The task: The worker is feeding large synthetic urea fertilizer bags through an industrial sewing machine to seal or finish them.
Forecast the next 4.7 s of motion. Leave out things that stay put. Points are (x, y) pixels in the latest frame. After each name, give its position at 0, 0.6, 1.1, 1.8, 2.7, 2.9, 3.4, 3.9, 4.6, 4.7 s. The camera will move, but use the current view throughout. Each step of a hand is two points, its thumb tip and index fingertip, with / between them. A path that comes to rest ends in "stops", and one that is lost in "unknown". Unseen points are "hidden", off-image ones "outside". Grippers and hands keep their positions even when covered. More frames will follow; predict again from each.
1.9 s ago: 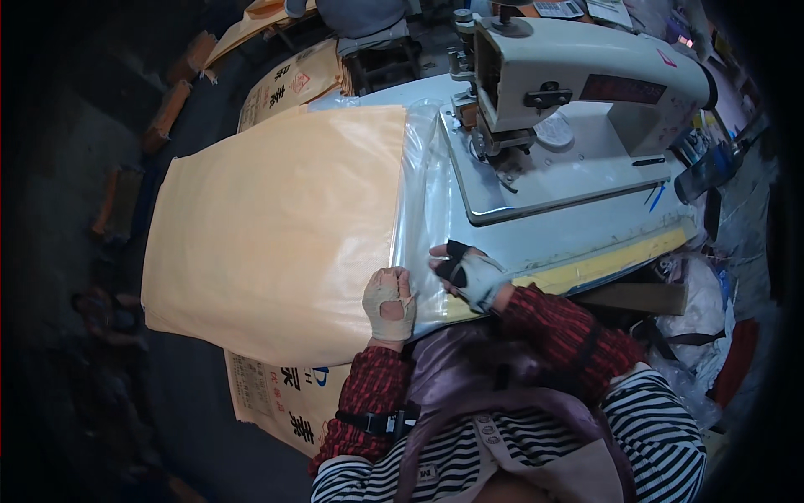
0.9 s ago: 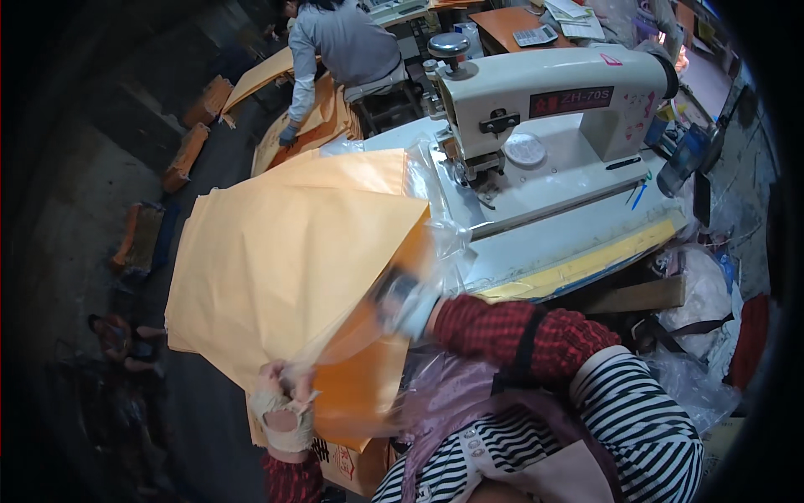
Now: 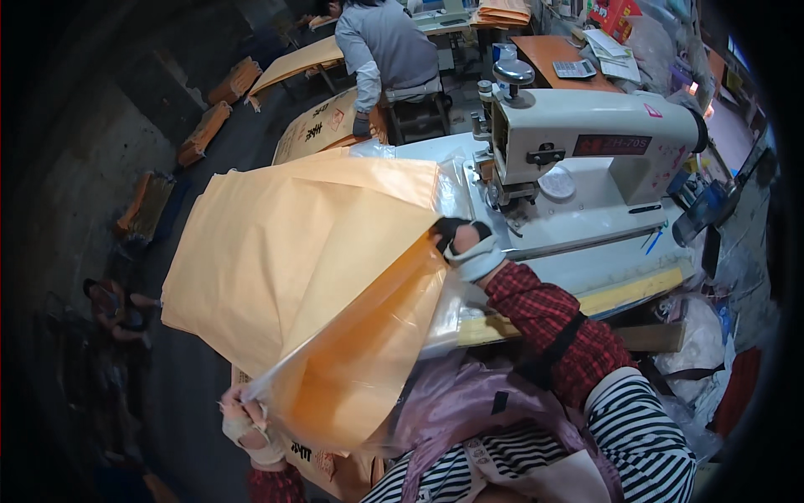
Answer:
tan woven urea bag with plastic liner: (314, 289) (281, 304) (298, 320) (294, 328) (354, 305) (322, 272) (383, 285) (397, 214) (389, 267) (389, 266)
left hand: (239, 395)/(244, 390) (234, 427)/(218, 414) (270, 388)/(256, 380) (233, 426)/(231, 406) (242, 168)/(253, 163) (387, 162)/(389, 163) (462, 194)/(456, 191) (449, 236)/(437, 227) (488, 410)/(489, 392) (481, 413)/(483, 397)
right hand: (435, 242)/(434, 235) (380, 245)/(384, 238) (464, 335)/(455, 327) (470, 326)/(458, 320) (483, 381)/(478, 367) (510, 383)/(504, 379) (547, 375)/(543, 354) (509, 311)/(507, 274) (487, 294)/(490, 268) (487, 295)/(490, 268)

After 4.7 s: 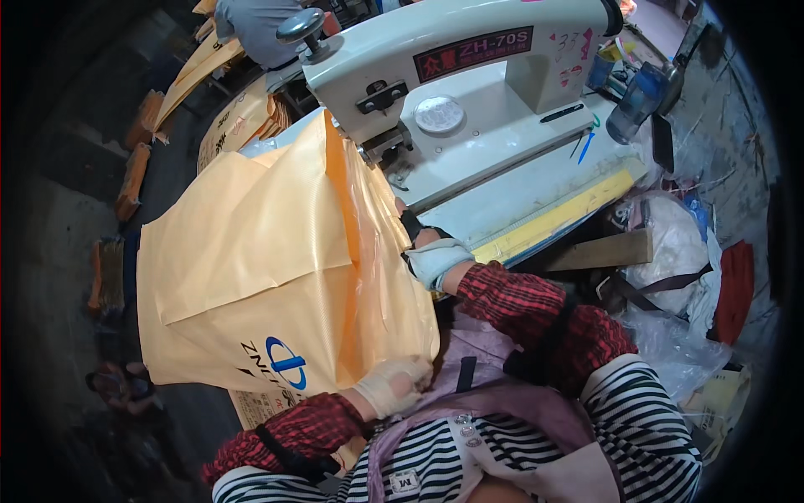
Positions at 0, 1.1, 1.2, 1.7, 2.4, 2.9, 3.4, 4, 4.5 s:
tan woven urea bag with plastic liner: (289, 264) (270, 208) (289, 227) (264, 197) (277, 226) (285, 220) (283, 230) (282, 235) (287, 236)
left hand: (428, 387)/(426, 369) (353, 363)/(344, 355) (428, 375)/(418, 365) (377, 331)/(367, 320) (452, 368)/(455, 355) (411, 380)/(402, 374) (344, 259)/(349, 257) (405, 299)/(395, 288) (434, 313)/(433, 307)
right hand: (408, 257)/(405, 227) (390, 232)/(393, 203) (391, 232)/(389, 201) (385, 199)/(405, 206) (391, 247)/(398, 235) (416, 252)/(413, 226) (430, 320)/(427, 302) (443, 335)/(433, 332) (431, 296)/(435, 281)

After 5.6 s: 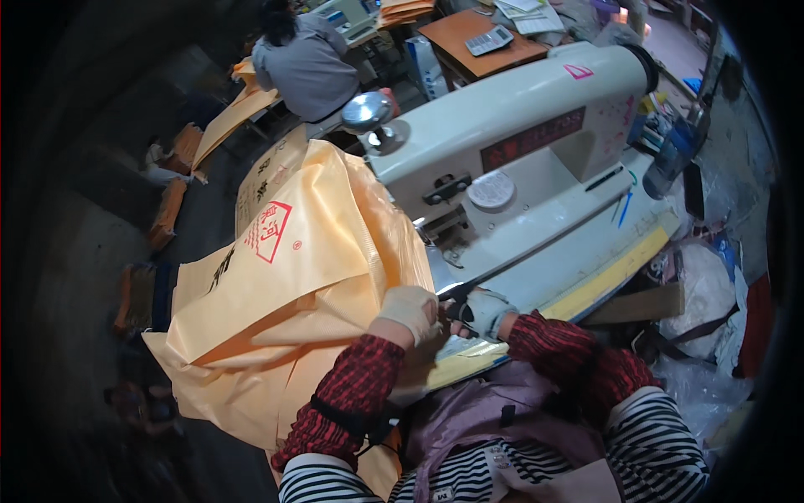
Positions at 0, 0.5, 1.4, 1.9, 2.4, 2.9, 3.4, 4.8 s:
tan woven urea bag with plastic liner: (301, 264) (253, 307) (192, 295) (276, 357) (278, 403) (277, 418) (268, 433) (292, 465)
left hand: (438, 320)/(428, 314) (471, 369)/(463, 363) (91, 320)/(85, 317) (272, 426)/(272, 420) (266, 429)/(250, 425) (300, 446)/(299, 445) outside (340, 473)/(323, 470)
right hand: (453, 312)/(450, 312) (398, 295)/(410, 286) (486, 314)/(474, 300) (417, 466)/(417, 449) (407, 339)/(392, 315) (439, 319)/(435, 317) (408, 363)/(414, 349) (399, 401)/(405, 395)

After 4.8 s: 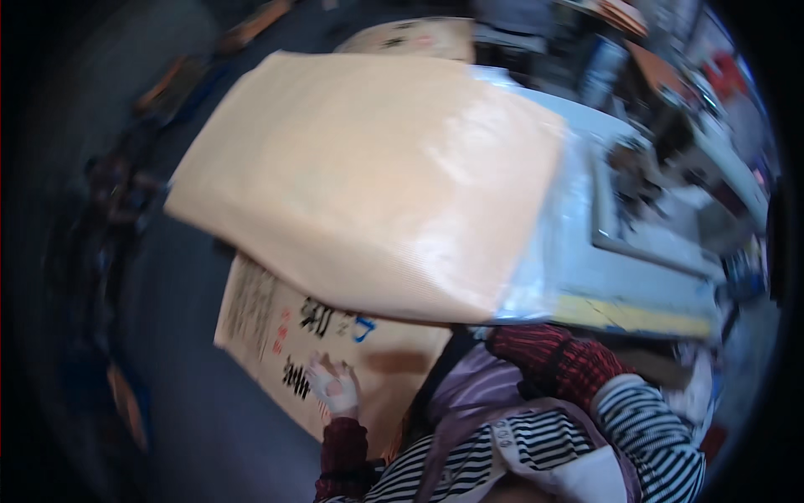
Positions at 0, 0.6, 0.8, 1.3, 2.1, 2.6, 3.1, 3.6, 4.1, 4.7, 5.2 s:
tan woven urea bag with plastic liner: (364, 182) (393, 167) (397, 164) (397, 163) (389, 196) (392, 203) (386, 216) (390, 230) (361, 244) (376, 258) (429, 218)
left hand: (345, 368)/(326, 356) (535, 275)/(529, 274) (537, 275)/(531, 278) (459, 179)/(466, 205) (346, 295)/(344, 300) (309, 330)/(303, 326) (308, 424)/(292, 426) (321, 310)/(294, 286) (256, 434)/(268, 390) (220, 433)/(225, 408) (489, 54)/(480, 54)
right hand: (457, 319)/(461, 316) (558, 304)/(551, 292) (547, 264)/(544, 256) (556, 283)/(557, 272) (568, 234)/(577, 222) (533, 253)/(527, 246) (552, 169)/(550, 159) (582, 294)/(575, 284) (547, 292)/(544, 282) (571, 305)/(565, 297) (549, 386)/(545, 363)

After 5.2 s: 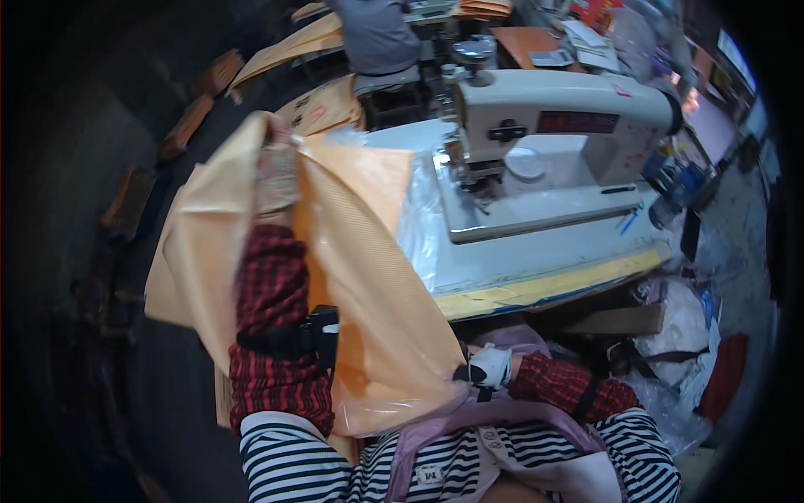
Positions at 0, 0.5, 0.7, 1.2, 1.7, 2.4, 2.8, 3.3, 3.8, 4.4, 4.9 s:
tan woven urea bag with plastic liner: (320, 270) (312, 247) (351, 264) (346, 193) (358, 240) (355, 241) (358, 201) (364, 165) (381, 173) (380, 172) (382, 184)
left hand: (269, 144)/(270, 144) (405, 158)/(402, 162) (418, 185)/(412, 180) (343, 281)/(343, 282) (449, 337)/(443, 325) (442, 422)/(442, 414) (432, 313)/(431, 289) (387, 257)/(388, 242) (435, 296)/(428, 287) (431, 300)/(421, 285) (481, 340)/(476, 321)
right hand: (459, 382)/(453, 362) (497, 346)/(489, 338) (514, 368)/(511, 340) (469, 267)/(469, 264) (460, 274)/(463, 244) (457, 297)/(464, 260) (456, 222)/(470, 215) (460, 253)/(464, 227) (461, 260)/(473, 228) (448, 260)/(464, 221) (447, 308)/(459, 297)

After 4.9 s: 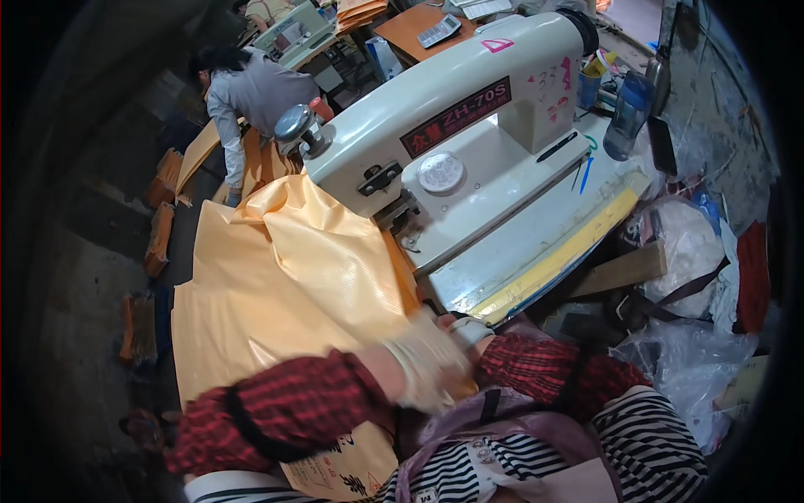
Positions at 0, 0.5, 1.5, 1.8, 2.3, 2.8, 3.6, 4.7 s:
tan woven urea bag with plastic liner: (308, 270) (327, 298) (325, 291) (327, 288) (331, 274) (271, 293) (292, 317) (300, 379)
left hand: (446, 392)/(437, 374) (458, 372)/(460, 368) (437, 335)/(433, 326) (443, 339)/(445, 335) (242, 212)/(209, 223) (146, 343)/(119, 331) (327, 421)/(333, 411) (259, 474)/(257, 469)
right hand: (425, 350)/(438, 331) (414, 299)/(423, 290) (465, 358)/(463, 351) (441, 315)/(443, 308) (454, 344)/(470, 336) (462, 343)/(454, 331) (428, 345)/(433, 330) (453, 386)/(442, 373)

